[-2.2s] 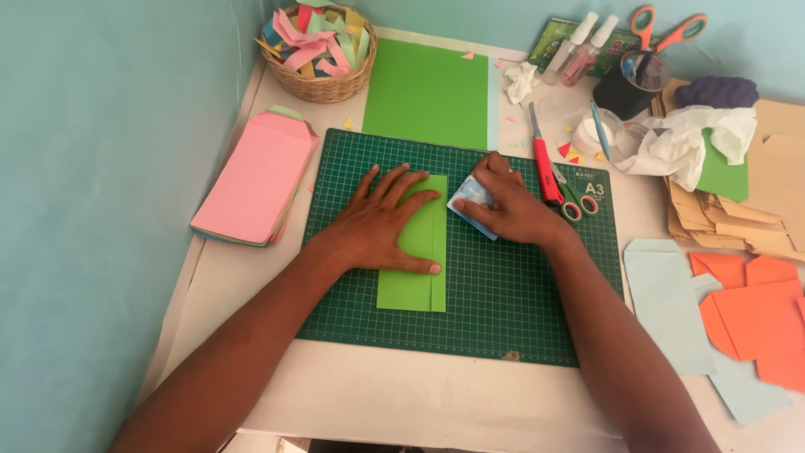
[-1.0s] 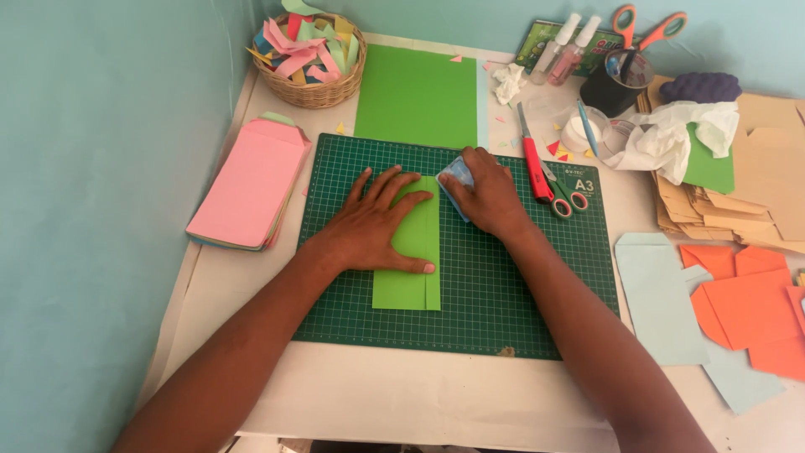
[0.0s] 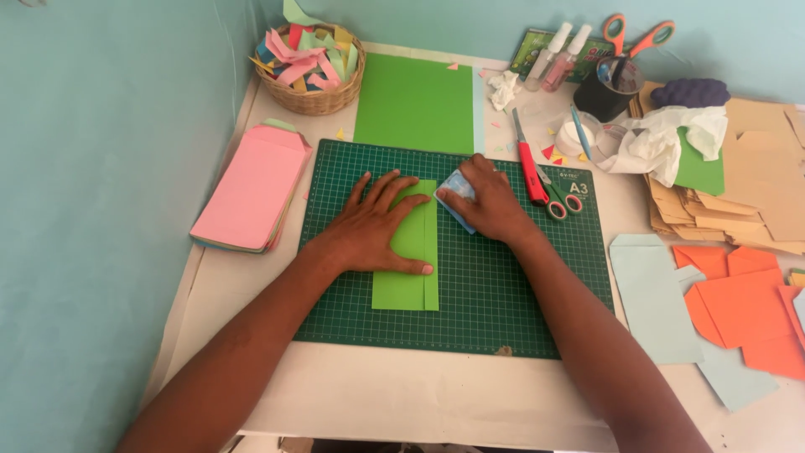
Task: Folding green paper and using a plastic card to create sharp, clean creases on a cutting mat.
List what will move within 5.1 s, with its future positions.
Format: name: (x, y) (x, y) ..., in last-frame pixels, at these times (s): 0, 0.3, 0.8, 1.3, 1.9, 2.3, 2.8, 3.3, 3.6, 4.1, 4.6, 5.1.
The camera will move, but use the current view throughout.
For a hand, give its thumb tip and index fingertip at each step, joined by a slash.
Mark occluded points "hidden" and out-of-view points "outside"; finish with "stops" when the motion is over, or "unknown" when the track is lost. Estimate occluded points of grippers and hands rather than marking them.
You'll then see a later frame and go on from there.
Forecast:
blue plastic card: (464, 200) (460, 189) (462, 207) (466, 213) (465, 205) (465, 214) (464, 216) (464, 207) (465, 222) (466, 206) (467, 221) (467, 219)
right hand: (440, 195)/(458, 185) (439, 178)/(459, 171) (439, 202)/(458, 192) (443, 215)/(462, 204) (444, 202)/(463, 194) (440, 213)/(459, 201) (440, 213)/(459, 204) (441, 199)/(461, 192) (438, 224)/(461, 210) (442, 198)/(466, 196) (440, 219)/(464, 209) (440, 217)/(463, 209)

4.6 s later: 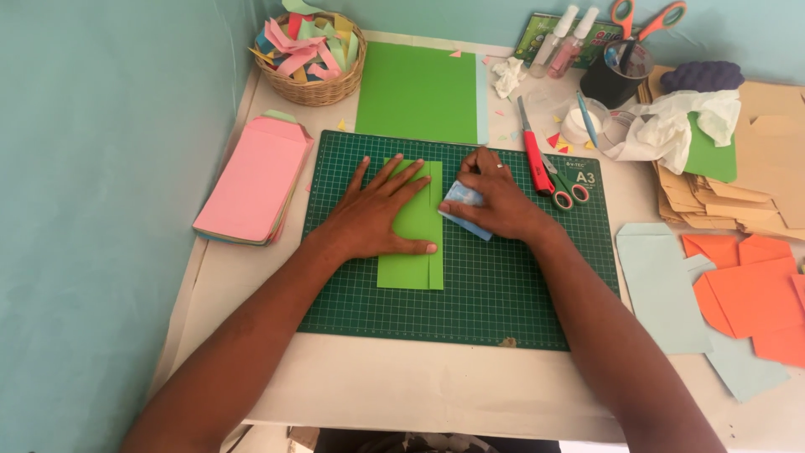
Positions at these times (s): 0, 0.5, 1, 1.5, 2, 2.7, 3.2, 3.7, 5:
folded green paper: (411, 224) (411, 224) (411, 224) (411, 223) (411, 224) (411, 223) (409, 208) stops
left hand: (435, 252)/(428, 180) (435, 252)/(427, 182) (435, 251)/(425, 182) (435, 252)/(425, 182) (437, 253)/(425, 182) (435, 252)/(425, 182) (432, 234)/(419, 178) (435, 246)/(418, 175) (434, 247)/(419, 175)
right hand: (442, 209)/(467, 198) (442, 206)/(465, 198) (445, 189)/(465, 185) (442, 220)/(465, 207) (447, 191)/(468, 190) (446, 195)/(465, 192) (444, 202)/(466, 200) (440, 202)/(463, 195) (438, 206)/(462, 203)

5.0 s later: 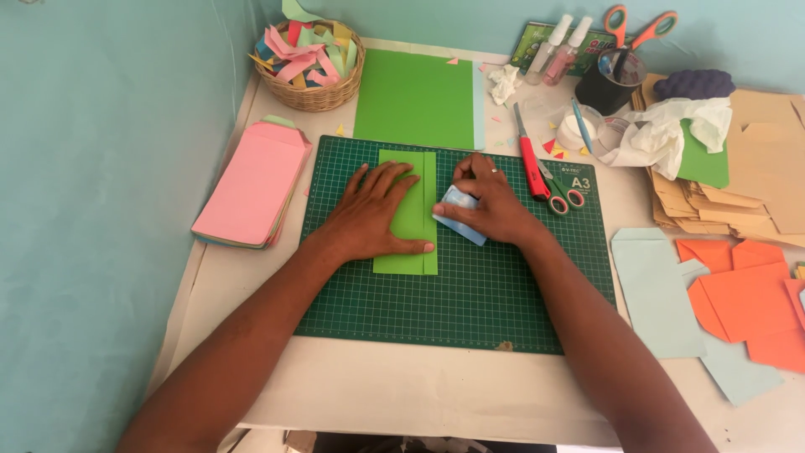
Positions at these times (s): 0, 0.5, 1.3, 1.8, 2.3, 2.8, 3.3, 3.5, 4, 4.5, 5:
blue plastic card: (464, 214) (463, 212) (461, 219) (466, 214) (466, 225) (467, 220) (466, 222) (465, 216) (469, 233) (464, 217) (467, 232)
left hand: (431, 251)/(416, 181) (432, 250)/(416, 181) (432, 251)/(416, 182) (430, 249)/(425, 187) (432, 263)/(427, 194) (431, 264)/(428, 194) (432, 263)/(427, 195) (434, 262)/(428, 197) (433, 257)/(427, 189) stops
right hand: (435, 211)/(458, 208) (437, 206)/(460, 202) (433, 221)/(457, 210) (441, 209)/(465, 206) (443, 235)/(459, 218) (445, 220)/(458, 216) (443, 224)/(455, 216) (443, 214)/(454, 209) (446, 237)/(461, 229) (441, 214)/(456, 208) (444, 240)/(459, 227)

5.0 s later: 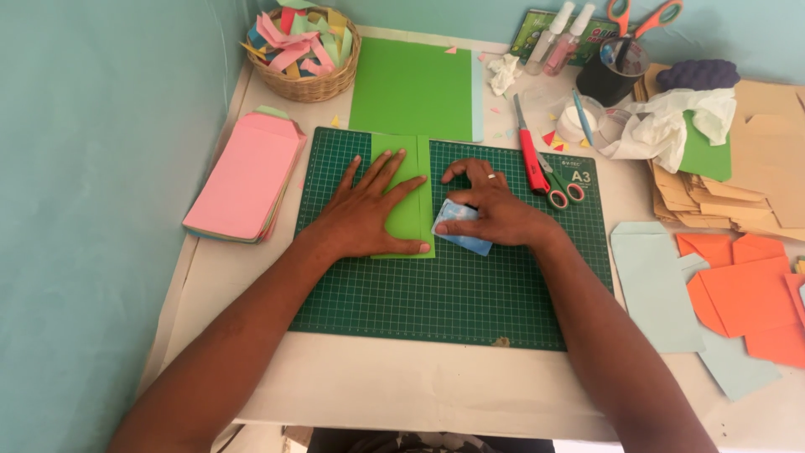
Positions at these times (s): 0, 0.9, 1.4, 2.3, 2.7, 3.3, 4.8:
folded green paper: (402, 195) (402, 195) (402, 195) (404, 196) (404, 196) (402, 196) (384, 197)
blue plastic card: (464, 226) (464, 222) (465, 227) (468, 241) (463, 221) (468, 248) (484, 170)
left hand: (429, 252)/(424, 181) (429, 252)/(421, 184) (431, 251)/(421, 185) (431, 253)/(422, 184) (429, 253)/(421, 184) (428, 253)/(422, 184) (388, 189)/(396, 174)
right hand: (440, 234)/(456, 221) (438, 227)/(453, 218) (441, 234)/(458, 226) (440, 251)/(461, 242) (438, 221)/(449, 215) (438, 264)/(454, 251) (483, 154)/(477, 150)

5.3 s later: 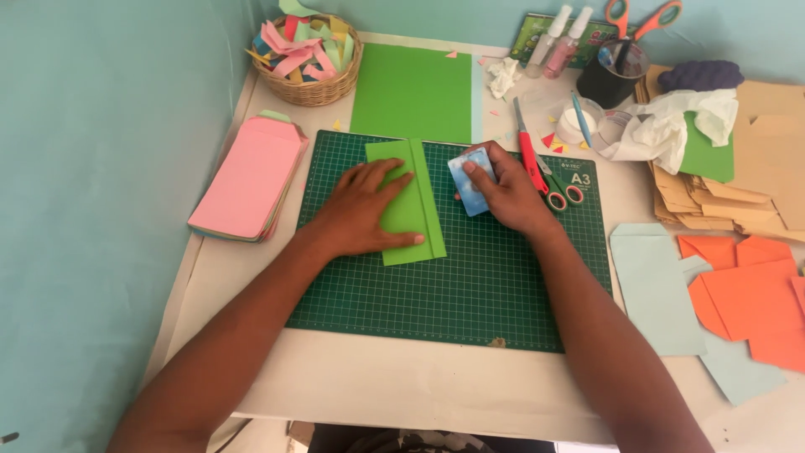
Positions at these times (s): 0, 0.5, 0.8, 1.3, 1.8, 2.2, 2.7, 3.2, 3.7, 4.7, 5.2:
folded green paper: (404, 201) (403, 202) (403, 203) (404, 203) (403, 203) (403, 203) (404, 204) (404, 204) (403, 204) (408, 216) (412, 223)
blue plastic card: (474, 181) (466, 234) (460, 250) (459, 254) (459, 255) (460, 253) (457, 236) (458, 201) (458, 167) (471, 150) (463, 155)
left hand: (420, 241)/(411, 179) (429, 256)/(426, 196) (430, 263)/(426, 197) (429, 264)/(426, 197) (429, 265)/(425, 197) (429, 265)/(424, 197) (427, 264)/(424, 193) (426, 262)/(422, 192) (425, 262)/(422, 192) (415, 221)/(412, 165) (418, 228)/(412, 161)
right hand: (460, 169)/(454, 161) (452, 236)/(448, 235) (441, 258)/(445, 250) (438, 260)/(448, 255) (438, 260)/(447, 255) (436, 260)/(441, 251) (441, 237)/(438, 226) (442, 202)/(442, 190) (444, 169)/(444, 155) (475, 152)/(492, 116) (470, 157)/(487, 121)

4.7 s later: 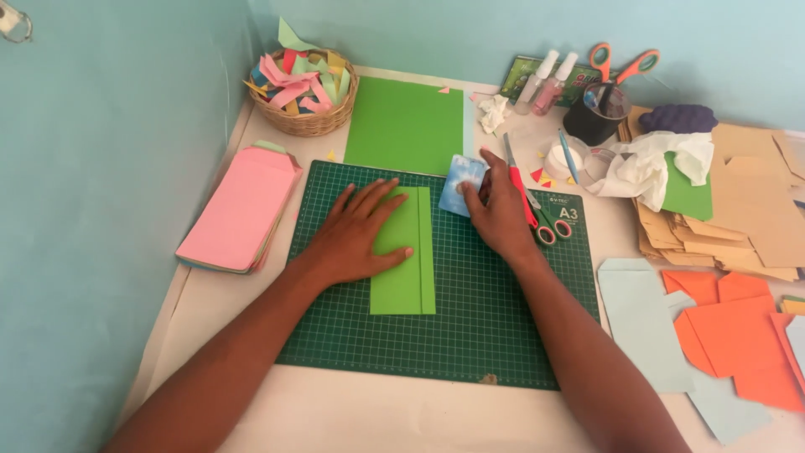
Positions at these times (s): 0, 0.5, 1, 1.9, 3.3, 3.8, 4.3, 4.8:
folded green paper: (401, 249) (404, 256) (404, 256) (405, 257) (399, 298) (392, 305) (423, 243) (422, 234)
left hand: (408, 255)/(405, 200) (410, 262)/(406, 196) (412, 258)/(404, 196) (403, 238)/(405, 193) (391, 205)/(388, 230) (381, 224)/(382, 211) (389, 226)/(391, 185) (374, 202)/(378, 200)
right hand: (467, 188)/(483, 154) (462, 193)/(478, 159) (457, 202)/(466, 172) (440, 235)/(422, 197) (422, 237)/(420, 230) (405, 308)/(406, 273) (443, 230)/(444, 215) (454, 226)/(455, 212)

